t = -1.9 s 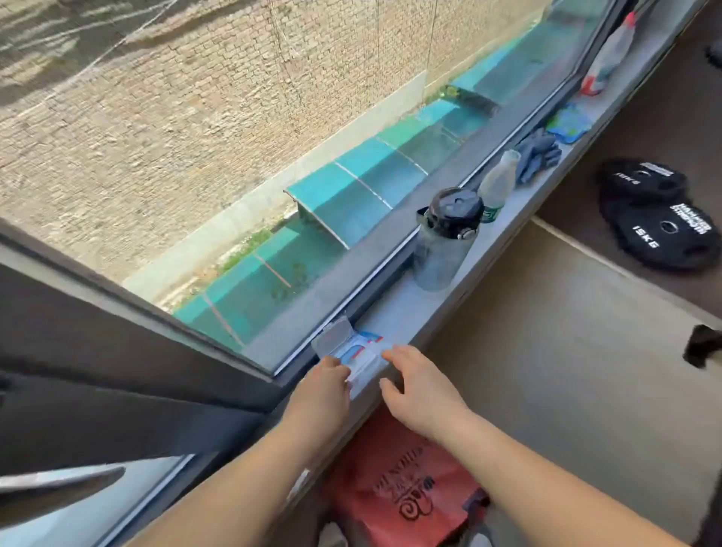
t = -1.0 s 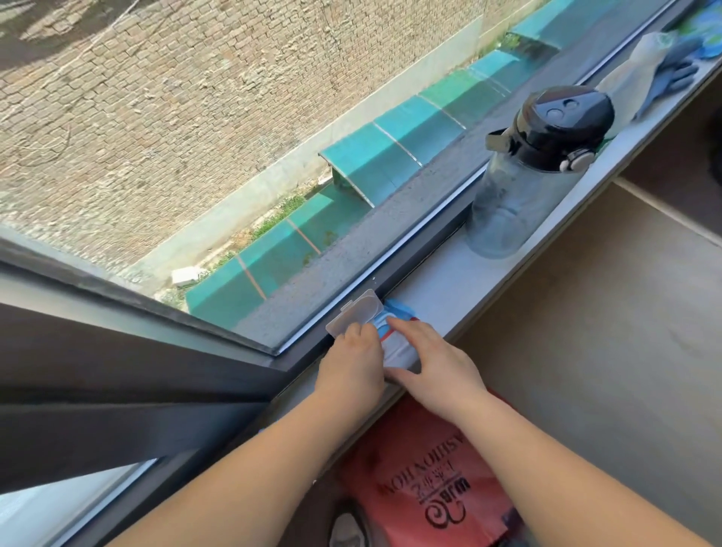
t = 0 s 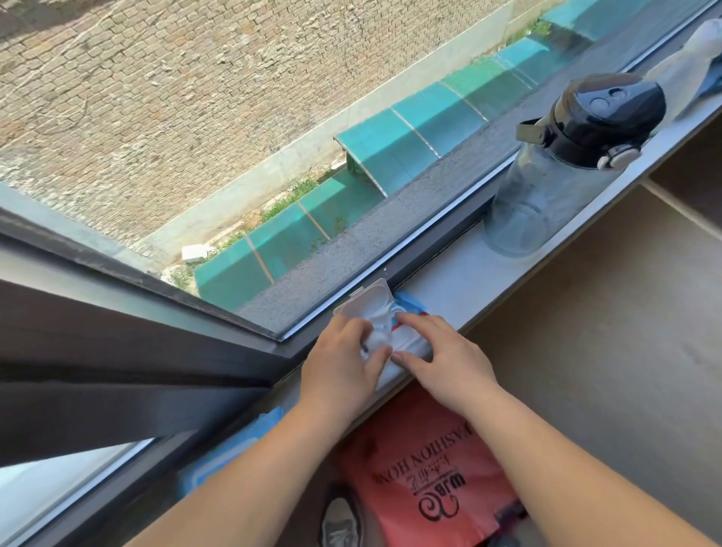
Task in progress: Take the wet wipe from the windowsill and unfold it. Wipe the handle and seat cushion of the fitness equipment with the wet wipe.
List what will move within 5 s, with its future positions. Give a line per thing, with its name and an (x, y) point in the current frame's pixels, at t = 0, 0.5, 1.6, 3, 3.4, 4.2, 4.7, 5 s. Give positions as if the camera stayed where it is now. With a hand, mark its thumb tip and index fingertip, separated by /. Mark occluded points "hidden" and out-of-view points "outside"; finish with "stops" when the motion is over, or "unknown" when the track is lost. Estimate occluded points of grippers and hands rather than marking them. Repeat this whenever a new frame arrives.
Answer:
left hand: (387, 344)/(372, 333) (356, 343)/(353, 340) (382, 339)/(389, 349) unknown
right hand: (394, 348)/(397, 309) (399, 336)/(395, 310) (391, 333)/(385, 341) unknown

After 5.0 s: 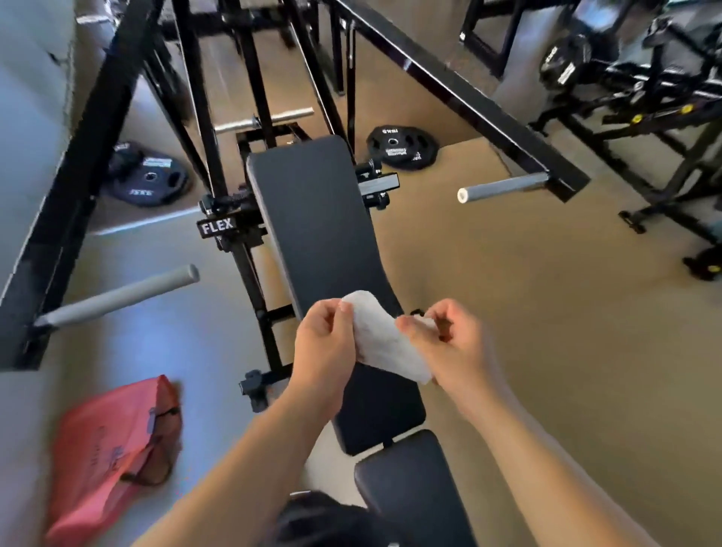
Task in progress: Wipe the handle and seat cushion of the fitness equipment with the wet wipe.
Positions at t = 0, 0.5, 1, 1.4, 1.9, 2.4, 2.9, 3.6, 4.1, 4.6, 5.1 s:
white wet wipe: (387, 337) (436, 353) (539, 331) (607, 291) (544, 96) (519, 171) (520, 191) (471, 192) stops
left hand: (342, 301)/(355, 308) (371, 329)/(381, 331) (485, 313)/(494, 317) (593, 256)/(592, 276) (550, 91)/(546, 115) (548, 169)/(544, 181) (526, 171)/(500, 191) (512, 165)/(496, 190) (506, 167)/(491, 192) (500, 171)/(482, 195) (508, 164)/(492, 189)
right hand: (401, 318)/(428, 334) (484, 341)/(508, 340) (564, 302)/(563, 318) (641, 248)/(634, 250) (546, 136)/(537, 136) (517, 160)/(507, 160) (518, 161)/(509, 164) (520, 154)/(500, 151) (524, 147)/(504, 131) stops

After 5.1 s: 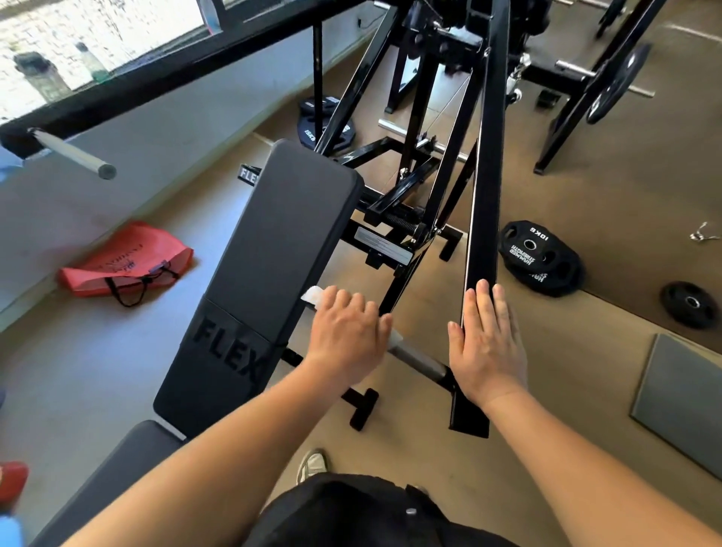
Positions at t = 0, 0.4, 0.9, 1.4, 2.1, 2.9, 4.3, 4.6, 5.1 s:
white wet wipe: (314, 297) (305, 286) (306, 295) (357, 317) (270, 268) (288, 182) (280, 162) (278, 198) (284, 152)
left hand: (392, 313)/(369, 324) (385, 303)/(355, 316) (369, 313)/(325, 288) (369, 311)/(334, 316) (259, 264)/(279, 267) (289, 187)/(287, 161) (280, 159)/(261, 146) (282, 207)/(271, 183) (290, 166)/(281, 139)
right hand: (457, 321)/(476, 292) (442, 331)/(451, 299) (441, 330)/(438, 311) (446, 329)/(437, 316) (319, 248)/(314, 240) (307, 160)/(313, 155) (301, 147)/(316, 157) (302, 148)/(316, 157) (301, 141)/(312, 155)

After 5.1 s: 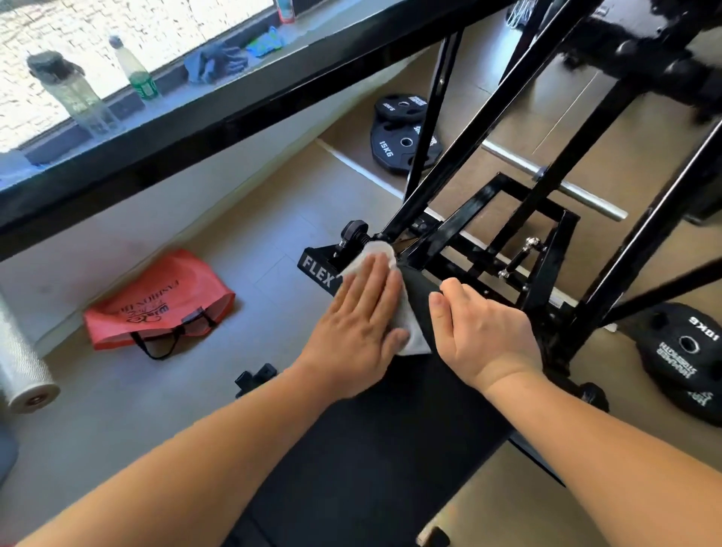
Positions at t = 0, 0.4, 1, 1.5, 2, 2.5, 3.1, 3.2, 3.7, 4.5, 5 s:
white wet wipe: (395, 295) (495, 351) (397, 378) (346, 341) (340, 355) (361, 331) (350, 319) (367, 381) (368, 467) (314, 427) (230, 473)
left hand: (403, 326)/(393, 269) (498, 362)/(498, 302) (442, 442)/(410, 378) (394, 381)/(357, 340) (396, 394)/(357, 353) (416, 381)/(386, 329) (383, 374)/(360, 324) (412, 445)/(384, 387) (421, 532)/(398, 468) (343, 470)/(324, 421) (269, 475)/(239, 454)
right hand: (439, 294)/(448, 305) (594, 330)/(556, 335) (486, 341)/(486, 302) (454, 327)/(465, 303) (452, 324)/(466, 301) (452, 327)/(465, 302) (446, 327)/(469, 298) (446, 325)/(471, 298) (383, 418)/(375, 378) (362, 418)/(361, 369) (359, 420)/(361, 368)

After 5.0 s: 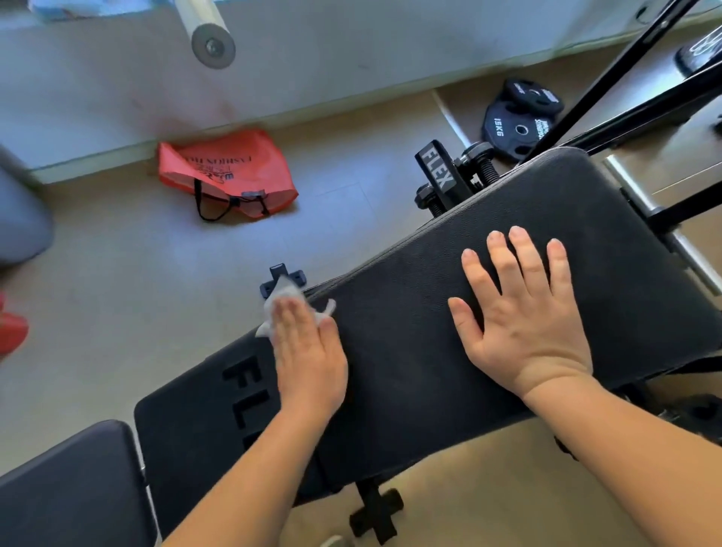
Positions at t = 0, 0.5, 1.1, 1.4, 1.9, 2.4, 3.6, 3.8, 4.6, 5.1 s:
white wet wipe: (289, 300) (414, 263) (345, 295) (382, 282) (377, 277) (380, 328) (560, 387) (584, 368) (593, 288) (555, 289)
left hand: (327, 319)/(301, 290) (453, 320)/(439, 267) (340, 295)/(333, 270) (380, 282)/(366, 245) (393, 308)/(370, 258) (359, 320)/(376, 287) (523, 342)/(505, 342) (573, 321)/(538, 322) (592, 235)/(596, 236) (535, 216)/(504, 199)
right hand: (459, 297)/(479, 249) (464, 297)/(479, 252) (464, 295)/(483, 248) (462, 296)/(480, 249) (464, 297)/(479, 250) (453, 326)/(456, 304) (618, 406)/(627, 336) (636, 395)/(662, 328) (588, 302)/(605, 314) (607, 316)/(633, 353)

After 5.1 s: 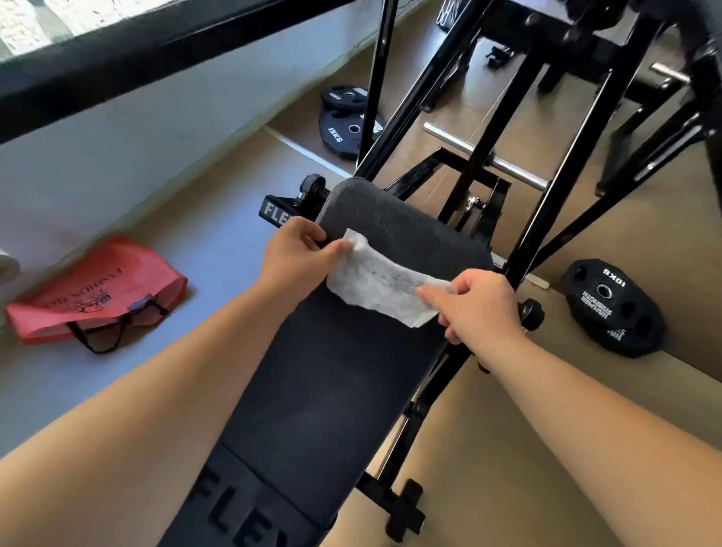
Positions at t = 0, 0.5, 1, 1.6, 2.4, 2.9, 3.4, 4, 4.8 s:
white wet wipe: (384, 284) (405, 277) (374, 299) (353, 355) (310, 407) (287, 453) (293, 457) (194, 464) (233, 533)
left hand: (346, 239)/(321, 237) (412, 264)/(393, 249) (441, 328)/(393, 282) (418, 393)/(374, 351) (380, 437)/(331, 395) (362, 474)/(297, 440) (364, 481)/(309, 440) (247, 452)/(203, 432) (291, 531)/(241, 513)
right hand: (420, 286)/(446, 302) (436, 290)/(464, 311) (450, 216)/(446, 240) (453, 221)/(449, 240) (391, 325)/(384, 287) (394, 322)/(384, 287) (380, 337)/(383, 306) (249, 405)/(253, 375) (233, 419)/(230, 370)

